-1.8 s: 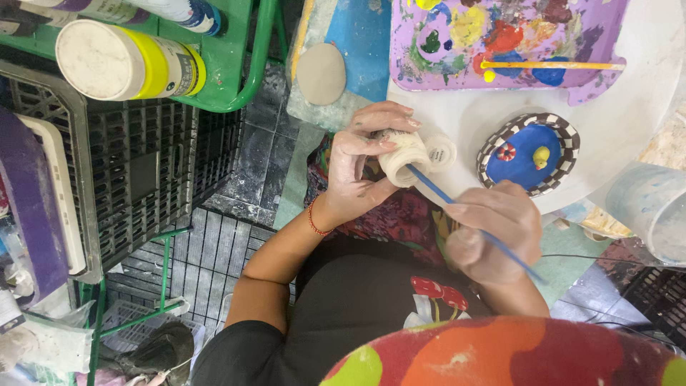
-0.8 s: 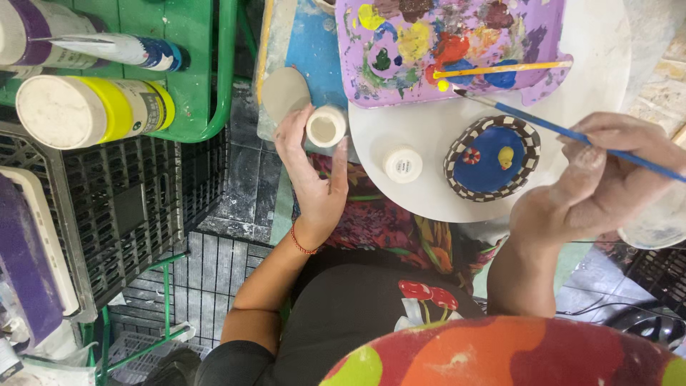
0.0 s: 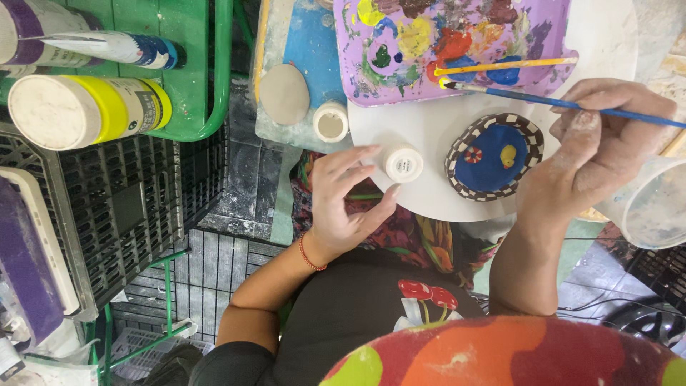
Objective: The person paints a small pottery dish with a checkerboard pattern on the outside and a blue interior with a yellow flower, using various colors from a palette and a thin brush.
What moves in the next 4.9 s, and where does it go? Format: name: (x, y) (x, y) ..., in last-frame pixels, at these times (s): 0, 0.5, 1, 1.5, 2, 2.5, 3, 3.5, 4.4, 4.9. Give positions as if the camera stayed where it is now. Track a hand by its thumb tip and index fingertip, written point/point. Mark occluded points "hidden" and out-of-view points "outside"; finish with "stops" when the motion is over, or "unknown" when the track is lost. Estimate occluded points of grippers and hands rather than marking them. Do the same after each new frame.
blue-handled paintbrush: (564, 105) (561, 100) (561, 99) (558, 96) (556, 92) (553, 103) (540, 119) (536, 126) (534, 124) (539, 117)
small white paint jar: (330, 122) (330, 122) (330, 122) (327, 125) (320, 125) (321, 134) (320, 146) (322, 144) (317, 157) (310, 158)
white jar lid: (404, 164) (405, 168) (319, 124) (328, 125) (318, 129) (320, 133) (320, 144) (323, 140) (314, 153) (310, 154)
left hand: (390, 189)/(370, 167) (407, 190)/(388, 160) (332, 146)/(307, 122) (342, 147)/(339, 113) (335, 141)/(332, 122) (339, 147)/(326, 129) (317, 155)/(305, 135) (324, 159)/(304, 138) (317, 141)/(312, 139) (321, 155)/(308, 145)
right hand: (593, 108)/(593, 112) (596, 99)/(592, 104) (596, 99)/(595, 103) (589, 99)/(588, 105) (603, 77)/(600, 76) (600, 88)/(597, 94) (581, 110)/(581, 116) (591, 112)/(582, 122) (586, 112)/(576, 118) (587, 107)/(579, 111)

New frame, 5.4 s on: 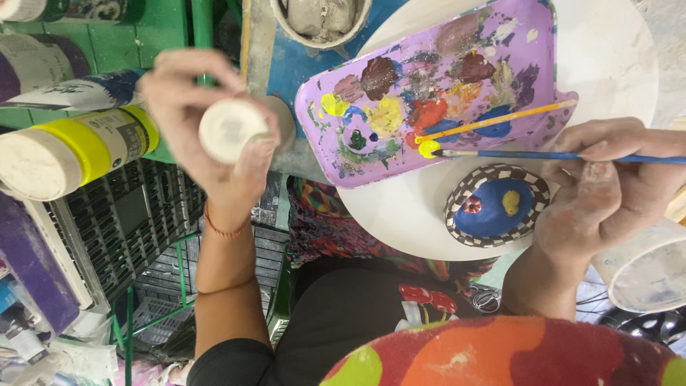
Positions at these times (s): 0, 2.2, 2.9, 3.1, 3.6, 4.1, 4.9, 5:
blue-handled paintbrush: (560, 157) (575, 137) (560, 150) stops
left hand: (262, 100)/(245, 103) (480, 17)/outside (445, 272)/(437, 251) (448, 265)/(437, 246) (448, 258)/(435, 246) (450, 257)/(434, 247) (448, 253)/(429, 251) (448, 253)/(428, 252)
right hand: (602, 151)/(604, 148) (588, 134)/(593, 127) (593, 151)/(595, 142) (584, 152)/(587, 150) (584, 151)/(587, 149) (588, 153)/(593, 148) (592, 142)/(591, 141) (596, 143)/(597, 143)

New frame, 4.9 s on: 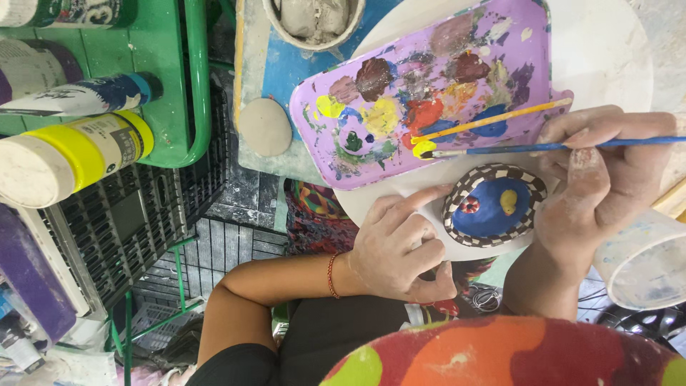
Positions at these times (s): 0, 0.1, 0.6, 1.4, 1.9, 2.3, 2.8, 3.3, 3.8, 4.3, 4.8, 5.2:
blue-handled paintbrush: (553, 147) (558, 147) (559, 153) (557, 150) (573, 238) (574, 311) (558, 290) (562, 267) (543, 267) (558, 260) (573, 256) (575, 257)
checkered pottery dish with blue interior: (494, 205) (494, 205) (494, 205) (494, 205) (491, 197) (504, 203) (509, 222) (502, 226) (490, 209) (513, 216) (502, 210) (517, 217)
left hand: (446, 258)/(426, 256) (446, 258)/(425, 257) (466, 261)/(434, 256) (477, 247)/(446, 247) (472, 239)/(445, 243) (483, 238)/(455, 226) (489, 238)/(469, 229) (462, 220)/(487, 238) (465, 218)/(484, 198) (459, 206)/(492, 271) (456, 210)/(496, 221) (459, 204)/(491, 272)
right hand: (594, 142)/(593, 140) (598, 142)/(599, 141) (615, 158)/(614, 140) (595, 149)/(591, 140) (612, 264)/(629, 247) (578, 297)/(608, 318) (542, 282)/(579, 314) (585, 288)/(580, 257) (525, 265)/(544, 248) (545, 254)/(551, 230) (582, 248)/(577, 236) (586, 249)/(578, 237)

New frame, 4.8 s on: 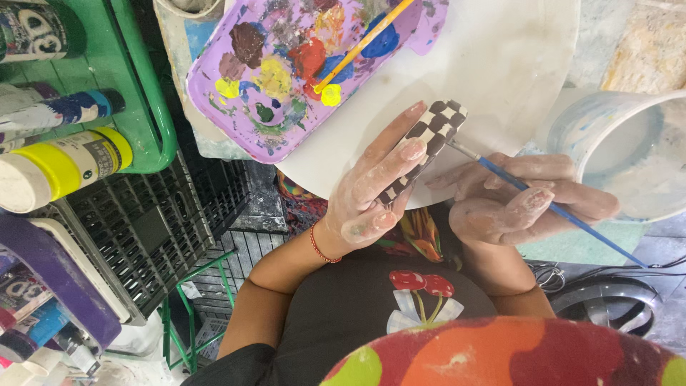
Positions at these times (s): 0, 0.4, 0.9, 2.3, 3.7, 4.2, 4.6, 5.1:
blue-handled paintbrush: (544, 202) (547, 202) (546, 204) (561, 221) (551, 234) (563, 188) (565, 186) (500, 231)
left hand: (416, 171)/(418, 164) (417, 164)/(399, 210) (415, 173)/(418, 147) (383, 213)/(403, 155) (416, 192)/(414, 149) (398, 204)/(410, 147) (388, 214)/(405, 156) (398, 207)/(408, 151)
right hand: (547, 189)/(551, 180) (552, 190)/(553, 182) (548, 189)/(551, 182) (514, 173)/(552, 196) (502, 164)/(538, 219) (523, 165)/(581, 183) (525, 159)/(574, 161) (494, 199)/(461, 189)

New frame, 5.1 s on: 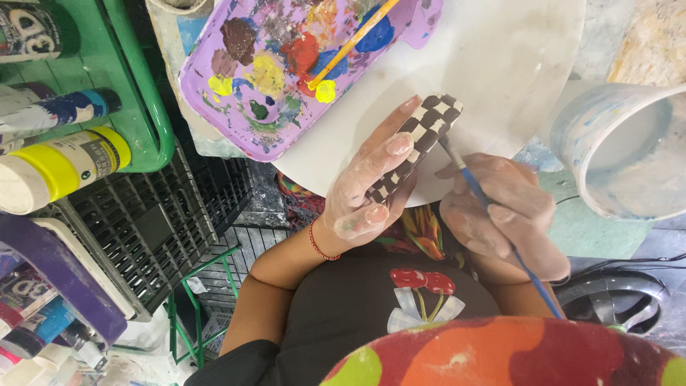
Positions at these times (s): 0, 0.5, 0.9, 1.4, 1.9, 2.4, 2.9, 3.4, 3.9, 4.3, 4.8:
blue-handled paintbrush: (502, 227) (494, 232) (485, 230) (499, 234) (501, 234) (499, 237) (491, 233) (492, 238) (561, 215) (565, 202) (481, 226)
left hand: (395, 203)/(403, 147) (394, 203)/(397, 146) (382, 211)/(396, 149) (405, 197)/(401, 150) (391, 205)/(400, 149) (389, 206)/(401, 146) (394, 203)/(400, 146) (413, 189)/(400, 166) (403, 205)/(391, 151) (417, 189)/(399, 165) (411, 188)/(389, 134)
right hand: (495, 195)/(461, 185) (479, 189)/(455, 184) (474, 205)/(480, 197) (465, 209)/(517, 227) (458, 197)/(493, 213) (483, 225)/(483, 204) (480, 203)/(458, 196) (458, 206)/(476, 205) (552, 208)/(563, 181) (568, 205)/(584, 166) (454, 200)/(492, 227)

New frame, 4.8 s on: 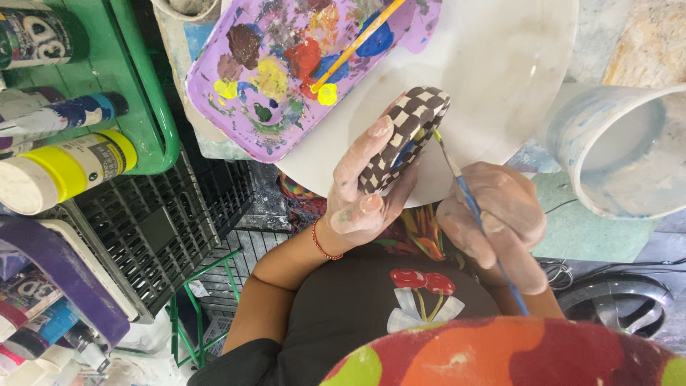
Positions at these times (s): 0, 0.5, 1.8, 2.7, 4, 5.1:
blue-handled paintbrush: (480, 222) (441, 226) (465, 226) (557, 216) (569, 208) (515, 224)
checkered pottery dish with blue interior: (404, 140) (406, 143) (410, 142) (417, 142) (430, 130) (427, 127)
left hand: (412, 186)/(390, 132) (400, 196)/(392, 143) (414, 176)/(398, 132) (400, 185)/(402, 129) (423, 164)/(424, 165) (422, 164)/(416, 158)
right hand: (453, 196)/(490, 223) (408, 243)/(449, 230) (427, 226)/(480, 228) (540, 195)/(528, 185) (545, 172)/(572, 176) (500, 183)/(506, 198)

